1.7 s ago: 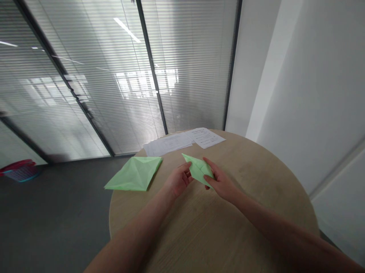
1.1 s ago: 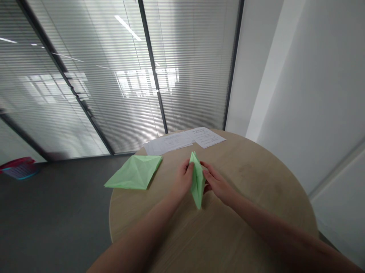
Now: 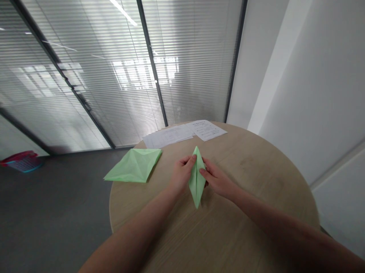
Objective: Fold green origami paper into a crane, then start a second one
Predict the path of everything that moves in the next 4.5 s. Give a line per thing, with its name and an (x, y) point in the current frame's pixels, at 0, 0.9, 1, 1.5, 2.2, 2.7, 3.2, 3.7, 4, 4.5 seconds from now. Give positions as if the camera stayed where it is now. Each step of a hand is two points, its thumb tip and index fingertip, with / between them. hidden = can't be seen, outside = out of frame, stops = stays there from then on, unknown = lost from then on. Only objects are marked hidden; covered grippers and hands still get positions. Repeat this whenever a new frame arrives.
green diamond-shaped folded origami paper: (197, 177) (199, 180) (199, 180) (199, 187) (201, 192) (201, 193) (203, 190) (204, 191) (204, 191) (204, 188)
left hand: (197, 156)/(201, 162) (200, 159)/(200, 168) (200, 159)/(201, 169) (204, 165)/(201, 172) (195, 159)/(198, 163) (194, 158)/(196, 162) (198, 159)/(200, 160) (201, 164)/(198, 168) stops
right hand: (199, 170)/(194, 159) (196, 174)/(200, 181) (197, 174)/(200, 181) (196, 184)/(199, 188) (198, 188)/(195, 191) (198, 188)/(195, 191) (197, 182)/(199, 188) (198, 182)/(198, 187) (197, 181)/(200, 187) (198, 179)/(203, 185)

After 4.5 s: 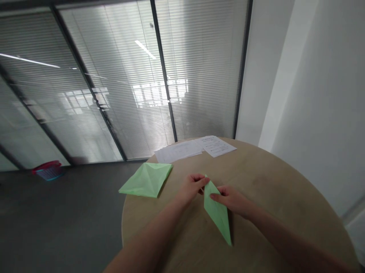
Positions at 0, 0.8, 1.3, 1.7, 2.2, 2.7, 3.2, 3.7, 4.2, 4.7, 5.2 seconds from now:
green diamond-shaped folded origami paper: (216, 207) (218, 211) (218, 196) (219, 195) (218, 193) (216, 189) (213, 182) (209, 189) (210, 194) (203, 186) (211, 181)
left hand: (211, 179)/(208, 185) (206, 174)/(203, 180) (212, 181)/(209, 191) (214, 186)/(211, 192) (212, 184)/(208, 191) (211, 182)/(207, 188) (209, 178)/(205, 189) (211, 181)/(209, 184) (212, 182)/(211, 187) (204, 173)/(205, 178) (203, 171)/(200, 167)
right hand: (209, 197)/(215, 204) (208, 200)/(217, 207) (215, 183)/(217, 191) (216, 181)/(219, 189) (216, 180)/(216, 187) (218, 176)/(217, 185) (216, 178)/(213, 183) (212, 184)/(214, 190) (212, 185)/(212, 190) (215, 181)/(213, 186) (216, 180)/(216, 183)

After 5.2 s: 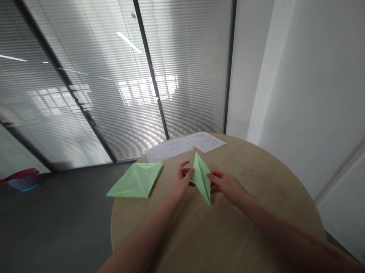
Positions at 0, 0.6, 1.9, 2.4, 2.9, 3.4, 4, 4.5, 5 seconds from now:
green diamond-shaped folded origami paper: (201, 177) (203, 179) (206, 179) (205, 181) (207, 182) (205, 184) (202, 180) (201, 183) (202, 180)
left hand: (193, 168)/(190, 164) (200, 175)/(195, 175) (200, 174)/(201, 174) (202, 176)/(196, 178) (201, 174)/(201, 179) (204, 179)/(199, 178) (203, 177)/(201, 172) (202, 178)/(202, 181) unknown
right hand: (206, 175)/(206, 178) (207, 176)/(204, 168) (209, 172)/(210, 173) (206, 175)/(206, 169) (205, 176)/(204, 177) (205, 176)/(203, 178) (203, 179)/(201, 178) (201, 180)/(200, 179) (199, 186)/(197, 183)

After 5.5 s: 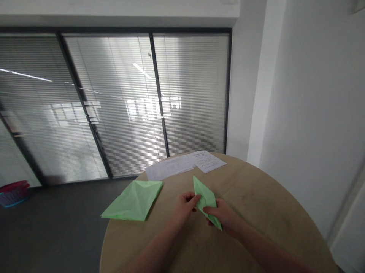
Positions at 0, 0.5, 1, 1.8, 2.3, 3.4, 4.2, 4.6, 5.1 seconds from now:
left hand: (202, 196)/(200, 203) (201, 197)/(196, 204) (206, 202)/(203, 210) (205, 200)/(203, 205) (205, 199)/(203, 205) (202, 198)/(201, 204) (204, 200)/(203, 208) (202, 198)/(201, 206) (202, 197)/(202, 204)
right hand: (203, 210)/(203, 210) (201, 211)/(202, 211) (200, 212)/(201, 213) (200, 211)/(203, 213) (201, 209)/(203, 212) (209, 199)/(209, 199) (208, 200)/(211, 204) (209, 198)/(208, 201) (206, 200)/(207, 201)

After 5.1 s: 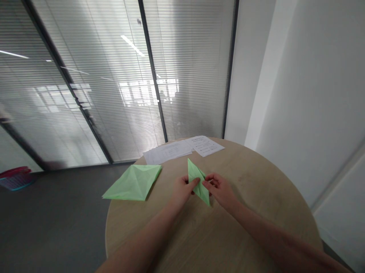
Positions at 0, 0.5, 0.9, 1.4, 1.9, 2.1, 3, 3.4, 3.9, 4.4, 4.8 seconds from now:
green diamond-shaped folded origami paper: (198, 182) (199, 182) (201, 183) (198, 182) (195, 189) (195, 190) (198, 194) (206, 181) (204, 184) (200, 184) (200, 180)
left hand: (199, 179)/(199, 185) (199, 179)/(199, 186) (202, 179)/(201, 187) (200, 178)/(200, 185) (198, 175)/(196, 182) (198, 175)/(195, 184) (200, 179)/(198, 186) (195, 177)/(195, 180) (201, 183)/(203, 185) (199, 178)/(203, 184) (205, 181)/(207, 180)
right hand: (203, 182)/(205, 183) (204, 184)/(206, 187) (202, 184)/(205, 185) (203, 183)/(206, 180) (197, 192)/(199, 196) (196, 194)/(198, 199) (196, 195)/(199, 201) (205, 184)/(209, 189) (202, 189)/(203, 190) unknown

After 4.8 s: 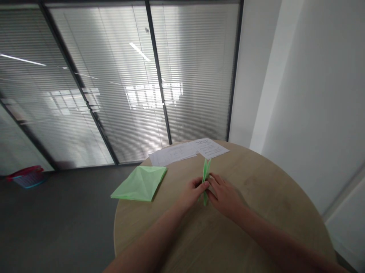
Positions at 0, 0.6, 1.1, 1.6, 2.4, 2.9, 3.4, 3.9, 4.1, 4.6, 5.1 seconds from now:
green diamond-shaped folded origami paper: (205, 182) (203, 181) (204, 184) (203, 186) (205, 188) (207, 191) (202, 185) (201, 183) (203, 187) (208, 194) (206, 190)
left hand: (210, 183)/(212, 182) (204, 178)/(204, 185) (207, 183)/(207, 188) (206, 184)/(206, 191) (209, 188)/(208, 193) (209, 190)/(209, 196) (205, 184)/(203, 188) (203, 183)/(204, 186) (206, 186)/(206, 190) (210, 193)/(209, 197) (209, 187)/(207, 194)
right hand: (208, 189)/(205, 182) (209, 182)/(211, 181) (209, 185)/(212, 186) (210, 184)/(211, 184) (210, 183)/(212, 181) (211, 181)/(211, 186) (204, 191)/(208, 196) (208, 192)/(205, 188) (210, 183)/(208, 182) (212, 181)/(212, 183) (208, 186)/(210, 188)

